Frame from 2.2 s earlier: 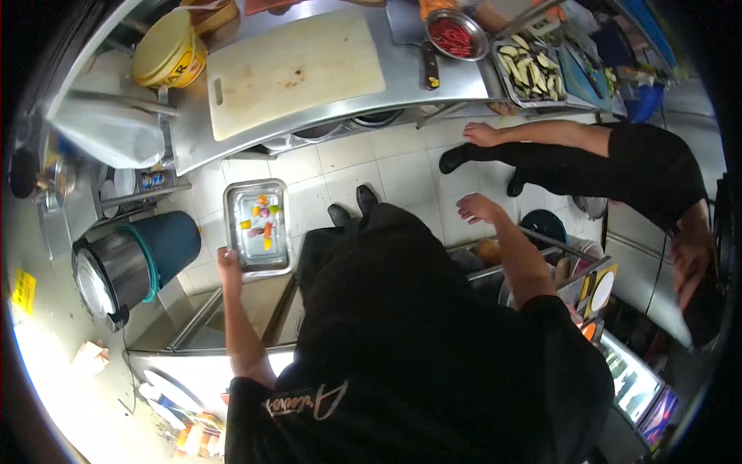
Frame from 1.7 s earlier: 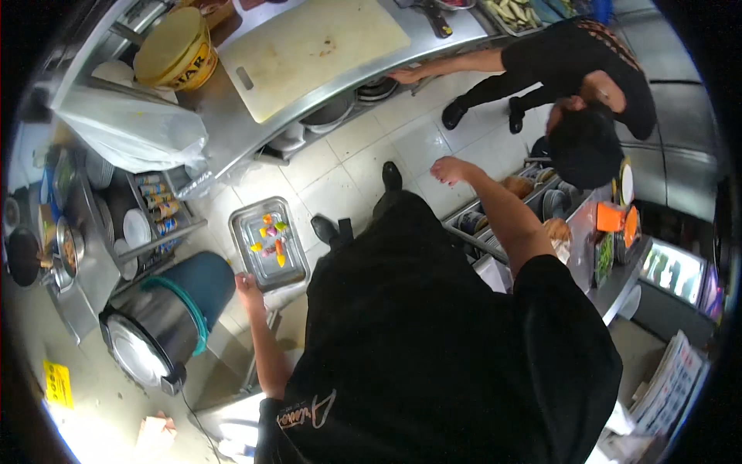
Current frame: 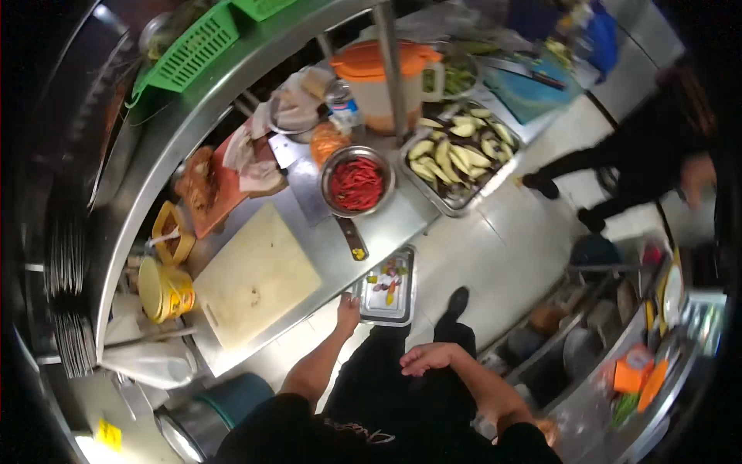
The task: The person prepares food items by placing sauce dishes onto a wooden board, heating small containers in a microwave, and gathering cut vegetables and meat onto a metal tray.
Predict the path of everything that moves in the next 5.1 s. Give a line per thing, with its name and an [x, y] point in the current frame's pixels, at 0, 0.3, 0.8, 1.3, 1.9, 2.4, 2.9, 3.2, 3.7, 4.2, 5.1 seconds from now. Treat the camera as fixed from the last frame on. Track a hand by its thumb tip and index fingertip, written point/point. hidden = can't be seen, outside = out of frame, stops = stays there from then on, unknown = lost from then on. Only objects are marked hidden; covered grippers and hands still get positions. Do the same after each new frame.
rectangular metal tray: [386, 287] [410, 277] [408, 281] [407, 267] [372, 230] [372, 230] [369, 227] [373, 227] [379, 222] stops
large handful of yellow squash slices: hidden hidden hidden hidden [400, 203] [401, 204] [402, 200] [392, 198] [384, 202] [380, 202] [385, 190]
left hand: [355, 301]/[351, 300] [369, 286]/[365, 284] [381, 287]/[374, 287] [385, 278]/[377, 276] [357, 255]/[359, 257] [356, 251]/[358, 254] [354, 251]/[354, 252] [355, 247]/[357, 250] [361, 240]/[362, 243] stops
right hand: [403, 374]/[406, 374] [449, 297]/[443, 300] [486, 241]/[480, 245] [461, 206]/[458, 204] [402, 212]/[397, 204] [397, 213]/[394, 206] [399, 205]/[399, 199] [389, 204]/[386, 199] [373, 205]/[373, 201] [373, 199]/[368, 198] [384, 184]/[374, 187]

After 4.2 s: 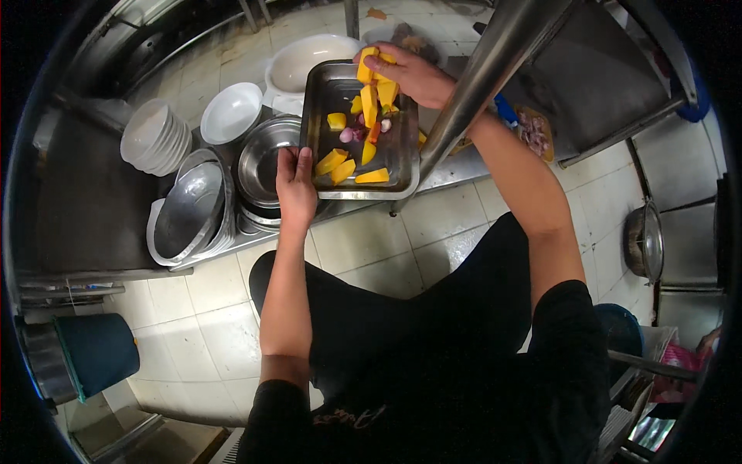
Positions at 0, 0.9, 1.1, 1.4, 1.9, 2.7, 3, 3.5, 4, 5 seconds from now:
rectangular metal tray: [361, 130] [359, 129] [360, 128] [360, 129] [333, 132] [334, 133] [347, 128] [309, 151] [321, 106] [341, 61]
large handful of yellow squash slices: [376, 77] [397, 58] [400, 62] [393, 73] [344, 121] [342, 123] [355, 125] hidden hidden hidden
small handful of yellow squash slices: hidden hidden hidden hidden hidden [420, 105] [363, 97] hidden hidden hidden
left hand: [307, 149]/[307, 157] [306, 150]/[308, 158] [306, 147]/[308, 156] [306, 148]/[306, 159] [284, 159]/[285, 167] [285, 156]/[288, 165] [297, 150]/[298, 157] [273, 173]/[273, 174] [270, 138]/[270, 138] [268, 102]/[275, 94]
right hand: [365, 61]/[353, 64] [402, 38]/[377, 46] [403, 39]/[378, 47] [395, 50]/[368, 59] [404, 94]/[394, 88] [422, 97]/[411, 96] [404, 63]/[377, 58] [439, 122]/[438, 118] [433, 127]/[434, 125] [440, 123]/[439, 123]

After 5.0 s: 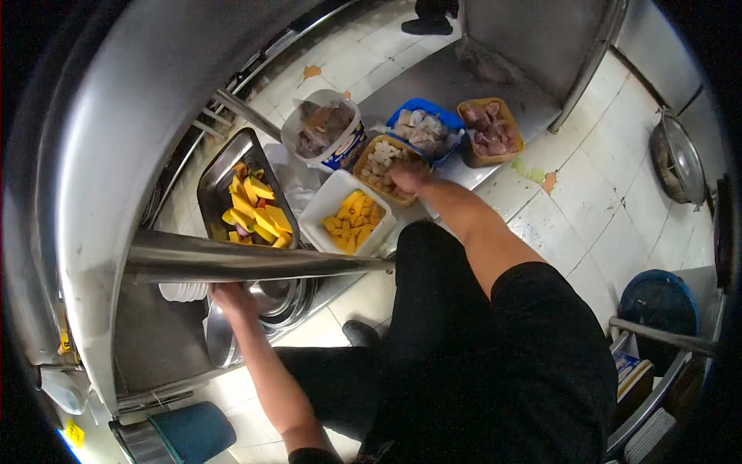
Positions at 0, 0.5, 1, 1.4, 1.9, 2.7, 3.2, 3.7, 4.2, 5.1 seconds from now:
rectangular metal tray: [248, 203] [246, 211] [263, 199] [285, 183] [274, 186] [249, 201] [268, 183] [279, 317] [313, 446] [56, 334]
handful of white food chunks: hidden hidden [382, 185] [306, 135] [292, 191] [263, 205] [283, 191] [305, 327] [348, 462] hidden
small plastic bag of raw meat: hidden hidden hidden hidden [463, 131] [487, 90] [490, 121] [533, 161] [640, 334] hidden
left hand: [215, 271]/[218, 259] [210, 274]/[217, 258] [233, 237]/[240, 234] [248, 219]/[249, 221] [240, 225]/[243, 221] [217, 251]/[223, 238] [230, 235]/[236, 219] [304, 269]/[299, 261] outside [58, 354]/[60, 344]
right hand: [385, 174]/[387, 172] [383, 181]/[382, 181] [379, 175]/[386, 180] [284, 120]/[289, 123] [443, 104]/[441, 102] [467, 110]/[467, 107] [494, 125]/[495, 119] [540, 168]/[532, 176] [653, 357]/[645, 336] unknown

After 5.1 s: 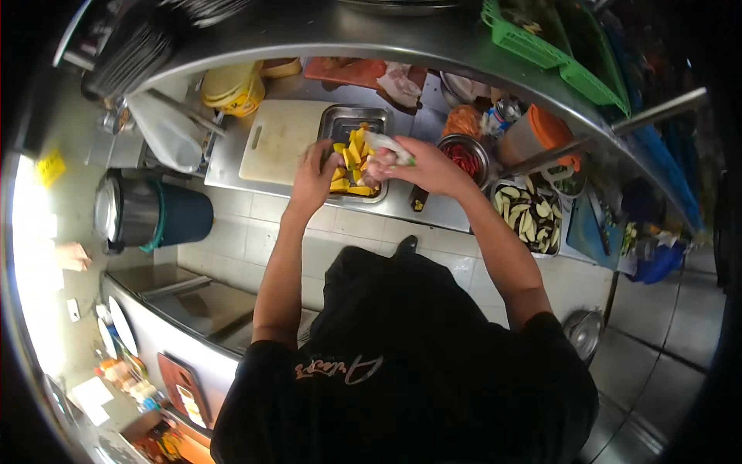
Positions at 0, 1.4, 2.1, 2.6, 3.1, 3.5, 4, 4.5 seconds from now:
small plastic bag of raw meat: [383, 157] [355, 161] [358, 162] [370, 147] [370, 134] [368, 144] [361, 138] [359, 136]
left hand: [326, 156]/[320, 146] [342, 135]/[346, 134] [351, 152]/[356, 158] [357, 151]/[349, 140] [350, 143]/[351, 141] [357, 148]/[356, 141] [356, 139]/[357, 132] [353, 132]/[354, 127]
right hand: [386, 173]/[386, 151] [342, 155]/[336, 154] [364, 164]/[359, 165] [372, 143]/[371, 141] [377, 137]/[382, 136] [372, 149]/[374, 145] [367, 145]/[373, 134] [363, 146]/[368, 134]

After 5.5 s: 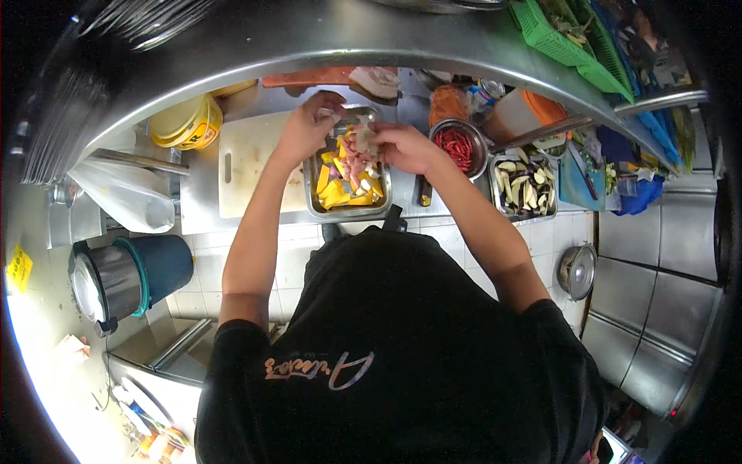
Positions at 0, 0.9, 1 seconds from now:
small plastic bag of raw meat: [364, 140] [342, 112] [343, 110]
right hand: [371, 134]/[358, 130] [359, 112]/[354, 108] [357, 111]/[353, 108]

